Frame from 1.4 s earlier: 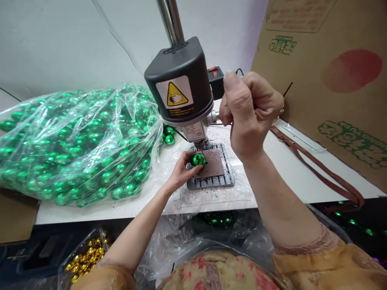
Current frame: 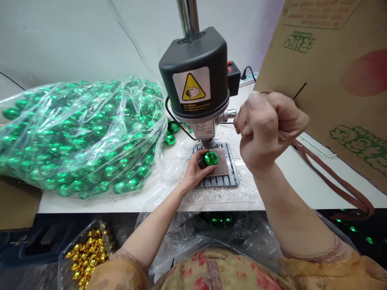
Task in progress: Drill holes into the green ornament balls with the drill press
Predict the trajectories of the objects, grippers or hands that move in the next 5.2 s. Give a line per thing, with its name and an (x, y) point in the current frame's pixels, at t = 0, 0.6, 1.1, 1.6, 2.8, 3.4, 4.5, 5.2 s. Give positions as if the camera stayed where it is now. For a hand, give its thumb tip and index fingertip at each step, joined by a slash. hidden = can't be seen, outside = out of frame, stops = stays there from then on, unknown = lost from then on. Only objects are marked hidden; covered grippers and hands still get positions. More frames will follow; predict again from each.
drill press feed lever: (238, 119) (236, 120) (235, 122) (237, 116) (235, 112) (239, 112) (240, 112) (238, 119)
green ornament ball: (170, 139) (170, 139) (170, 139) (170, 139) (168, 134) (198, 155) (211, 159) (211, 159)
left hand: (216, 165)/(209, 150) (216, 164)/(209, 151) (216, 165)/(209, 151) (216, 165)/(208, 151) (177, 137)/(174, 135) (201, 157)/(194, 151) (217, 165)/(208, 152) (217, 165)/(209, 152)
right hand: (252, 91)/(260, 131) (250, 114)/(260, 145) (245, 131)/(257, 152) (246, 90)/(257, 132) (252, 58)/(256, 107) (252, 52)/(258, 109) (251, 61)/(257, 112) (248, 118)/(258, 145)

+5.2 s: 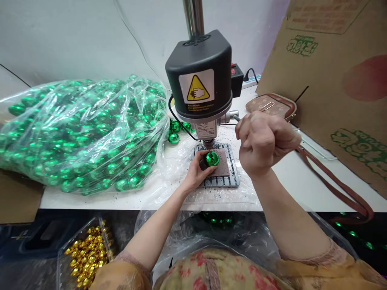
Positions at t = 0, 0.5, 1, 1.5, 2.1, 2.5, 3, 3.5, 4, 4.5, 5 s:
drill press feed lever: (240, 121) (239, 122) (240, 113) (239, 115) (237, 113) (240, 115) (243, 114) (242, 115) (242, 114) (240, 121) (240, 123)
green ornament ball: (212, 159) (212, 158) (209, 160) (215, 225) hidden hidden hidden hidden hidden hidden hidden
green ornament ball: (174, 139) (174, 139) (174, 139) (174, 139) (176, 136) (180, 142) (208, 156) (211, 159) stops
left hand: (218, 165)/(210, 152) (217, 166)/(210, 153) (215, 165)/(206, 154) (224, 229)/(223, 213) (183, 138)/(181, 132) (180, 138)/(177, 134) (209, 159)/(203, 150) (215, 163)/(207, 150) (218, 165)/(209, 152) stops
right hand: (250, 120)/(259, 146) (245, 133)/(255, 154) (252, 62)/(257, 113) (254, 59)/(259, 106) (254, 63)/(260, 112) (257, 65)/(261, 113) (258, 68)/(261, 113) (263, 69)/(260, 112) (255, 67)/(261, 111) (256, 110)/(261, 142) (249, 122)/(260, 147)

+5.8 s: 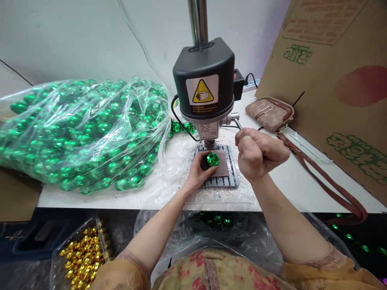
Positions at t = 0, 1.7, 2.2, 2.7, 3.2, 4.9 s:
drill press feed lever: (239, 126) (238, 113) (238, 114) (237, 113) (238, 116) hidden
green ornament ball: hidden (183, 134) (183, 134) (185, 132) (177, 153) hidden
left hand: (217, 165)/(210, 153) (183, 138)/(182, 131) (187, 138)/(187, 131) (189, 136)/(186, 127) (173, 144)/(178, 142) (379, 242)/(344, 219)
right hand: (242, 137)/(254, 156) (254, 80)/(261, 119) (258, 79)/(259, 118) (257, 81)/(256, 120) (256, 85)/(257, 122) unknown

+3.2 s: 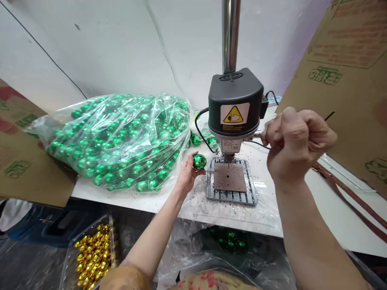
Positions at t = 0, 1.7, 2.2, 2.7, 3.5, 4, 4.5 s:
drill press feed lever: (265, 135) hidden (281, 125) (278, 135) (270, 137) stops
green ornament ball: hidden hidden hidden (200, 142) (195, 154) (222, 169) (225, 167)
left hand: (194, 154)/(197, 152) outside (276, 258)/(276, 250) (196, 156)/(197, 156) (194, 144)/(198, 146) (223, 170)/(219, 162) (226, 168)/(221, 159)

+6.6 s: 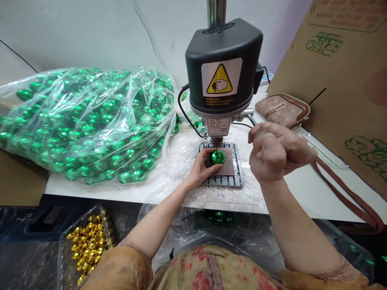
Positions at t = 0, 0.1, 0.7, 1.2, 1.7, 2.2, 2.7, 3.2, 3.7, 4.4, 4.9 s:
drill press feed lever: (253, 122) (252, 125) (258, 113) (251, 112) (252, 111) (256, 114) (262, 113) (262, 113) (257, 119) (256, 122) (259, 115)
green ornament ball: (218, 158) (218, 159) (231, 224) hidden hidden hidden hidden hidden hidden hidden hidden
green ornament ball: hidden hidden hidden hidden hidden (201, 155) (212, 153) (218, 157) stops
left hand: (223, 164)/(216, 151) (223, 165)/(216, 151) (231, 236)/(235, 223) (185, 139)/(191, 136) unknown
right hand: (258, 140)/(273, 160) (254, 143)/(270, 163) (288, 67)/(288, 110) (285, 76)/(286, 116) (286, 79)/(284, 126) (291, 75)/(282, 121) (296, 74)/(283, 123) (287, 78)/(284, 126) (284, 109)/(282, 142) (264, 130)/(272, 154) (279, 95)/(278, 136)

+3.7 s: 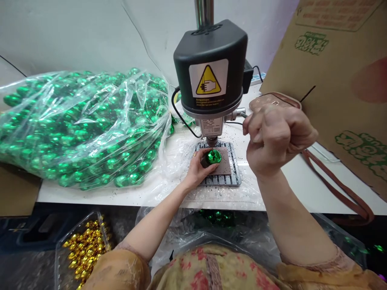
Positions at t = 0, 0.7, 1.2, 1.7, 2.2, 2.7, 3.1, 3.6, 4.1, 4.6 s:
drill press feed lever: (247, 118) (247, 121) (249, 114) (249, 111) (246, 110) (249, 112) (251, 115) (254, 114) (252, 114) (250, 117)
green ornament ball: (214, 157) (214, 157) (214, 157) (224, 222) hidden hidden hidden hidden hidden hidden
green ornament ball: hidden hidden hidden hidden (173, 121) (171, 122) (190, 144) (207, 153) (214, 157) (214, 157)
left hand: (218, 163)/(212, 150) (219, 163)/(212, 150) (218, 163)/(210, 151) (230, 242)/(231, 224) (174, 133)/(178, 128) (175, 136)/(176, 129) (190, 141)/(188, 136) (210, 157)/(207, 146) (218, 163)/(213, 149) (219, 163)/(213, 149)
right hand: (271, 108)/(272, 140) (255, 129)/(264, 152) (266, 94)/(269, 134) (273, 70)/(276, 115) (274, 66)/(274, 118) (273, 75)/(272, 122) (275, 77)/(272, 122) (283, 78)/(271, 121) (277, 81)/(265, 119) (270, 103)/(271, 139)

